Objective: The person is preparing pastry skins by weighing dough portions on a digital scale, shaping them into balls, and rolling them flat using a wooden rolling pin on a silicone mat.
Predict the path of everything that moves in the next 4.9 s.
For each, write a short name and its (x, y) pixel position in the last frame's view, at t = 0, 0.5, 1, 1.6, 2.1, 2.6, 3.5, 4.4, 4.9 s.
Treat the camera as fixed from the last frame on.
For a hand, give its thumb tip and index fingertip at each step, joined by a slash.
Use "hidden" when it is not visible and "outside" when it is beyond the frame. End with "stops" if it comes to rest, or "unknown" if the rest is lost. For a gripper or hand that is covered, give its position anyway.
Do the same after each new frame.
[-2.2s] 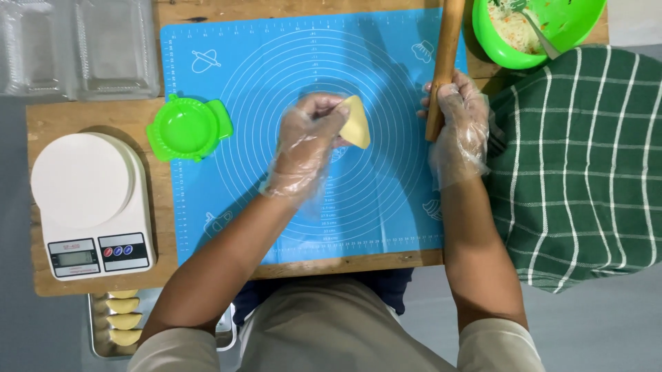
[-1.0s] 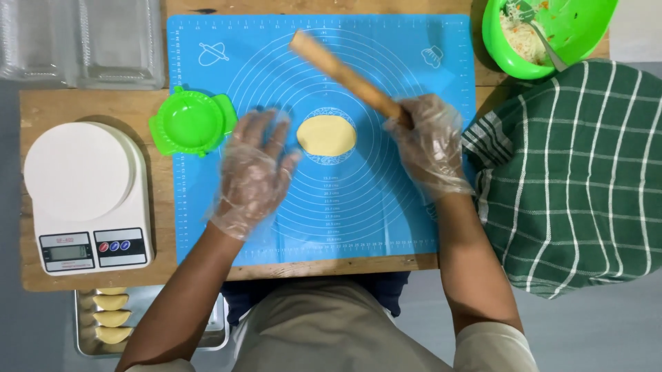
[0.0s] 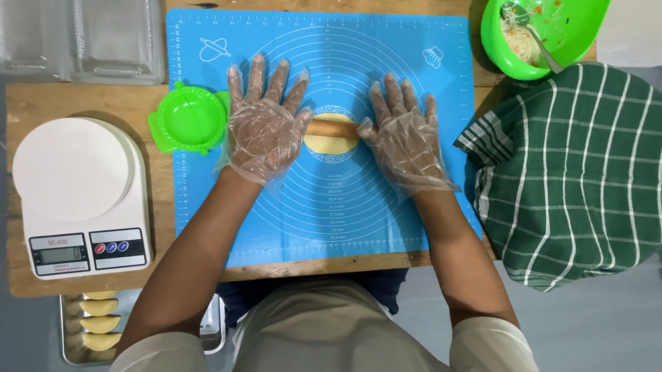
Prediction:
wooden rolling pin: (331, 128) (335, 144) (336, 153) (336, 127) (338, 141) (339, 154) (331, 139) (336, 152) (339, 122)
left hand: (309, 112)/(308, 72) (303, 149)/(305, 107) (302, 161)/(308, 123) (311, 104)/(313, 66) (316, 132)/(322, 96) (307, 155)/(310, 119) (302, 122)/(298, 80) (304, 149)/(301, 108) (309, 94)/(296, 52)
right hand: (366, 122)/(376, 86) (350, 166)/(375, 116) (356, 175)/(376, 132) (367, 110)/(375, 74) (373, 145)/(381, 104) (365, 176)/(382, 128) (366, 124)/(384, 85) (372, 145)/(390, 111) (368, 85)/(379, 45)

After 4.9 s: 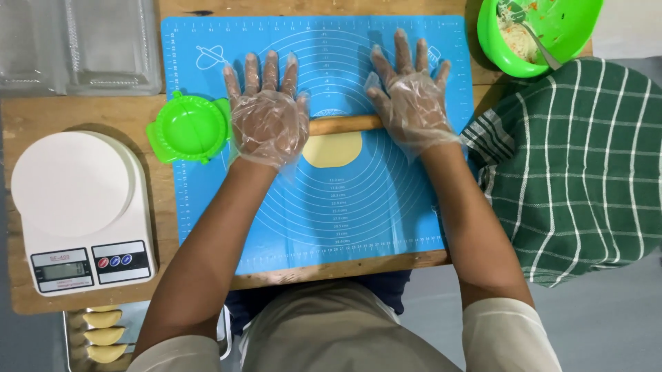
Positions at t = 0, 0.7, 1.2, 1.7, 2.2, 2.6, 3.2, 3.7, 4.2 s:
wooden rolling pin: (339, 125) (344, 140) (347, 163) (338, 140) (336, 122) (341, 112) (341, 127) (339, 116) (348, 145)
left hand: (308, 97)/(294, 56) (321, 133)/(320, 91) (313, 170)/(321, 140) (281, 114)/(271, 72) (310, 76)/(302, 32) (313, 61)/(298, 16) (317, 112)/(304, 66) (307, 82)/(299, 43) (318, 153)/(326, 115)
right hand: (368, 87)/(377, 46) (377, 122)/(390, 79) (371, 183)/(398, 136) (368, 121)/(386, 79) (369, 95)/(397, 55) (383, 79)/(410, 44) (371, 107)/(389, 68) (369, 100)/(379, 60) (372, 170)/(393, 121)

